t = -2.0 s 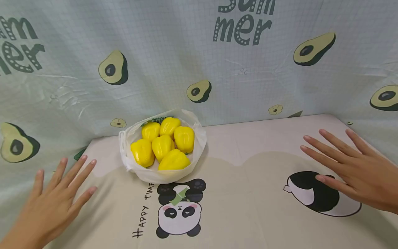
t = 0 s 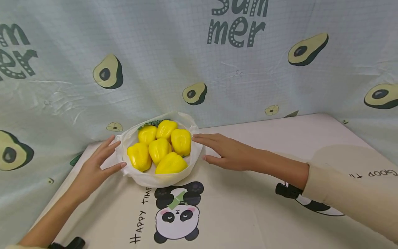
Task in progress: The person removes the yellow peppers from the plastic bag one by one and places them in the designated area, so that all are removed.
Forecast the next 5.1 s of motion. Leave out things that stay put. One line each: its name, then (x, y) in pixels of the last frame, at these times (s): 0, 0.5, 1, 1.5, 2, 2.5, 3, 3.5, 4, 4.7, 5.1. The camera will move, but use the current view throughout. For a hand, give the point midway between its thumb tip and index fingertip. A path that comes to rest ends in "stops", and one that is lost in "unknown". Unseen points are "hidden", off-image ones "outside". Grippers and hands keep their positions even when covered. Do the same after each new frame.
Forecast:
yellow bell pepper: (181, 142) (181, 142) (181, 142) (182, 142) (180, 146) (179, 138) (181, 138) (186, 136) (201, 136) (231, 134) (242, 129)
left hand: (121, 153) (125, 153) (128, 154) (129, 153) (130, 153) (129, 154) (127, 154) (127, 154) stops
right hand: (195, 149) (181, 139) (178, 138) (177, 135) (172, 140) (172, 135) (174, 131) (178, 133) (196, 132) (228, 128) (240, 127)

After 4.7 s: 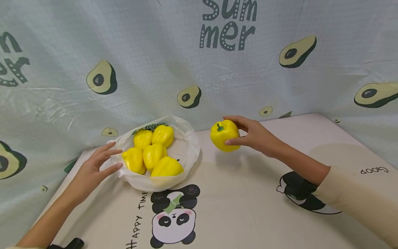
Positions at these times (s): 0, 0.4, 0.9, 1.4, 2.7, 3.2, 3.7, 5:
yellow bell pepper: (225, 136) (236, 131) (240, 130) (249, 131) (252, 128) (247, 129) (245, 133) (249, 133)
right hand: (222, 130) (234, 129) (239, 128) (248, 127) (249, 128) (244, 129) (243, 132) (247, 132)

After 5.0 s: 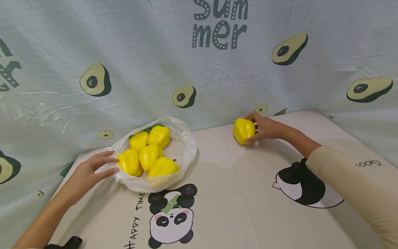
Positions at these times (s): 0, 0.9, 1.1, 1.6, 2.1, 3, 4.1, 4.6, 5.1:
yellow bell pepper: (163, 168) (163, 168) (163, 168) (163, 168) (163, 168) (163, 168) (162, 168) (173, 155) (173, 152)
right hand: (243, 130) (239, 129) (229, 126) (227, 131) (232, 130) (188, 144) (160, 166) (171, 151) (169, 148)

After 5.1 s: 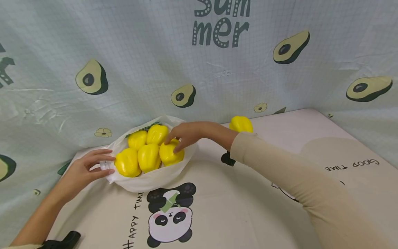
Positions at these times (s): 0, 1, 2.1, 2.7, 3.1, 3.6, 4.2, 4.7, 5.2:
yellow bell pepper: (172, 152) (171, 153) (179, 135) (188, 129) (193, 130) (199, 131) (207, 130) (212, 129) (220, 131)
right hand: (168, 148) (165, 154) (174, 134) (185, 129) (191, 128) (196, 130) (204, 130) (210, 128) (218, 129)

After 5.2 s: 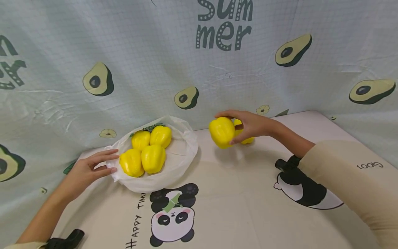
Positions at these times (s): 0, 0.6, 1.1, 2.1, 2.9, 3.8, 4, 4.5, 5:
yellow bell pepper: (222, 132) (244, 131) (257, 129) (266, 126) (268, 124) (266, 124) stops
right hand: (220, 130) (242, 128) (254, 127) (263, 124) stops

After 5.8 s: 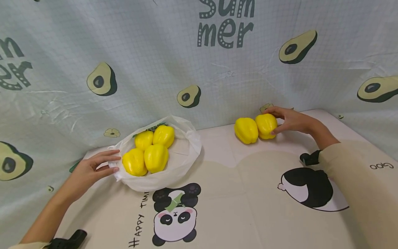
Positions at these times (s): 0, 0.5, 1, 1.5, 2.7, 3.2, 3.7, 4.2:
right hand: (264, 124) (262, 125) (261, 126) (259, 125) (245, 120) (231, 126) (218, 133) (204, 134)

